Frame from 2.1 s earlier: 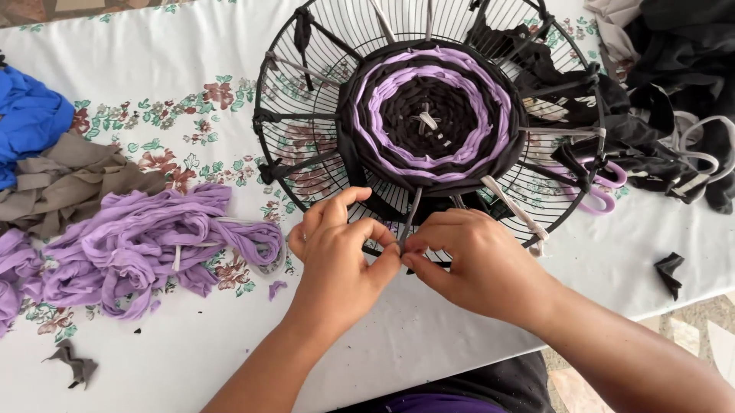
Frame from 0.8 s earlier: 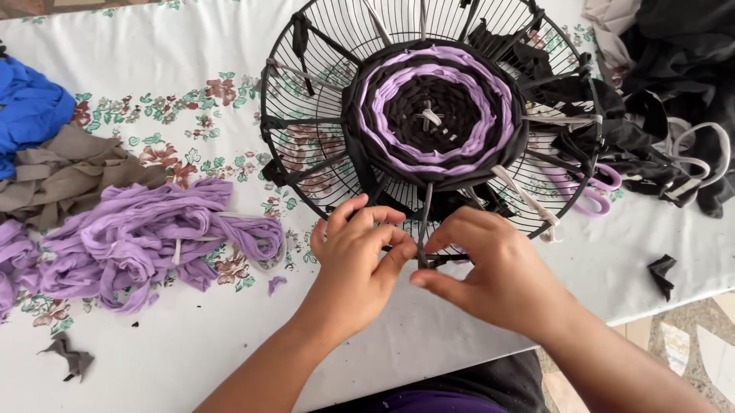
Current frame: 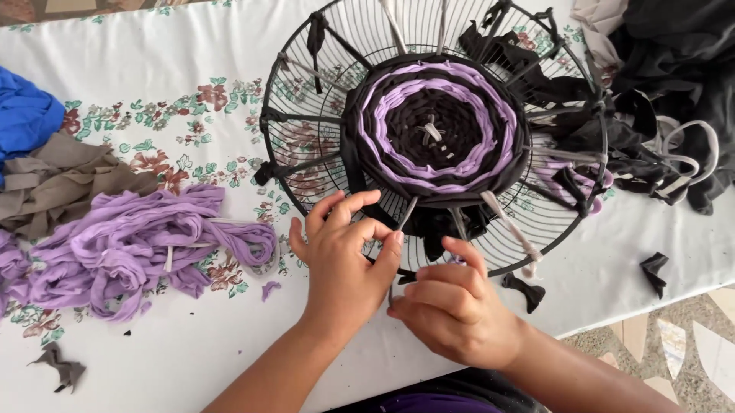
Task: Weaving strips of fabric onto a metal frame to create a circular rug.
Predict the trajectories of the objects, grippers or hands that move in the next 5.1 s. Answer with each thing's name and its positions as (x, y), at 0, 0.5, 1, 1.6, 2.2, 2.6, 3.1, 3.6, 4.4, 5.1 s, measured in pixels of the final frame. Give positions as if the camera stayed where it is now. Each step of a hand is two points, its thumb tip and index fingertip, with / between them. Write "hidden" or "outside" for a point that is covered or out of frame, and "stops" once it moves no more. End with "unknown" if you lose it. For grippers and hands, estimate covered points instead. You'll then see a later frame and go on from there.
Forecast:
long black fabric strip: (434, 224) (434, 224) (434, 224) (434, 224) (434, 224) (434, 224) (434, 224) (434, 224) (384, 220) (446, 223)
thin gray fabric strip: (403, 224) (408, 235) (371, 207) (373, 207) (372, 218) (372, 212) (461, 259) stops
left hand: (398, 239)/(390, 250) (414, 266)/(391, 268) (354, 214)/(347, 223) (370, 227)/(358, 223) (363, 223)/(364, 229) (362, 212)/(358, 210) (334, 191)/(337, 179) (310, 187)/(309, 177) (351, 220)/(352, 196) (390, 253)/(377, 213)
right hand: (403, 307)/(401, 308) (497, 214)/(492, 202) (464, 236)/(456, 224) (442, 234)/(432, 219) (398, 215)/(390, 206) (410, 206)/(401, 194) (439, 220)/(426, 209) (428, 231)/(417, 227) (434, 234)/(432, 235) (467, 191)/(451, 191)

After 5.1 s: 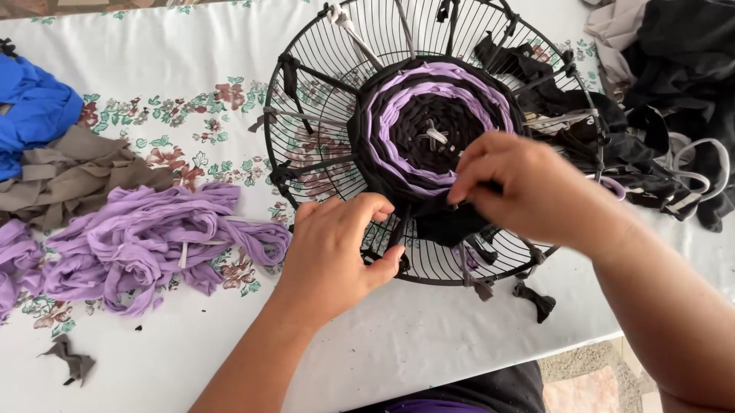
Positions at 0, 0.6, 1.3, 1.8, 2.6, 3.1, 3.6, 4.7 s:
long black fabric strip: (454, 220) (541, 145) (482, 202) (463, 228) (522, 188) (513, 223) (464, 233) (571, 233)
left hand: (396, 252)/(384, 213) (388, 249)/(373, 207) (392, 247)/(381, 227) (355, 124)/(334, 130) (424, 252)/(418, 239) (430, 238)/(423, 213) (455, 265)/(456, 231) (421, 237)/(396, 243)
right hand: (472, 194)/(457, 193) (567, 133)/(552, 119) (460, 218)/(456, 170) (457, 243)/(441, 227) (515, 195)/(506, 169) (507, 227)/(496, 212) (477, 252)/(464, 192) (598, 205)/(586, 187)

